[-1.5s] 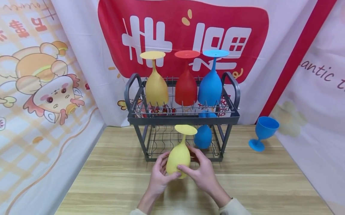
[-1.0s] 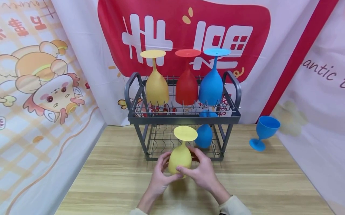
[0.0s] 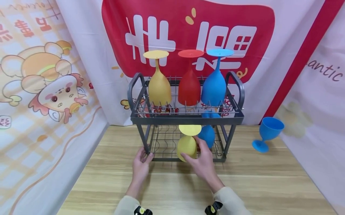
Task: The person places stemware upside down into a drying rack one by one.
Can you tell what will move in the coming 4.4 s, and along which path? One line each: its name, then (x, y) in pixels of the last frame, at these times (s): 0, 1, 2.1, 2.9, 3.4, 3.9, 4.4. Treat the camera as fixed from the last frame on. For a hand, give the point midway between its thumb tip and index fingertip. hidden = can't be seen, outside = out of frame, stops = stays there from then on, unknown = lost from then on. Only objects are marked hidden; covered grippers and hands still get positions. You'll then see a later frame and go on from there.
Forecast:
yellow plastic goblet: (188, 143) (186, 135) stops
right hand: (185, 144) (185, 136) (184, 137) (205, 152) (233, 155) (262, 151) (270, 142)

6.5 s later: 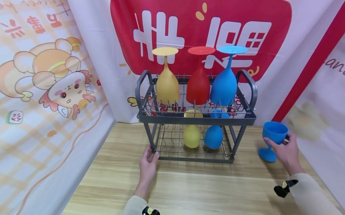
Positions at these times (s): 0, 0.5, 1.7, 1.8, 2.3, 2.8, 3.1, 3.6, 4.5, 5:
blue plastic goblet: (273, 138) (271, 145) (258, 155) (256, 156) (233, 160) (210, 161) (202, 160) (197, 157) (194, 151) (196, 154)
left hand: (153, 148) (153, 148) (152, 148) (151, 149) (178, 156) (191, 156) (189, 157) (183, 154) (178, 154) (181, 158)
right hand: (275, 134) (269, 141) (248, 154) (246, 155) (221, 160) (198, 164) (191, 163) (192, 161) (196, 151) (194, 154)

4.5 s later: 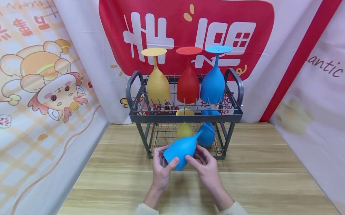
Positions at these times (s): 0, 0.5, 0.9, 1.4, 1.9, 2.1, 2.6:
blue plastic goblet: (186, 148) (188, 151) (190, 150) (178, 145) (165, 139) (163, 139) (162, 136)
left hand: (170, 152) (173, 155) (158, 151) (145, 146) stops
right hand: (188, 148) (186, 151) (189, 149) (175, 147) (162, 139) stops

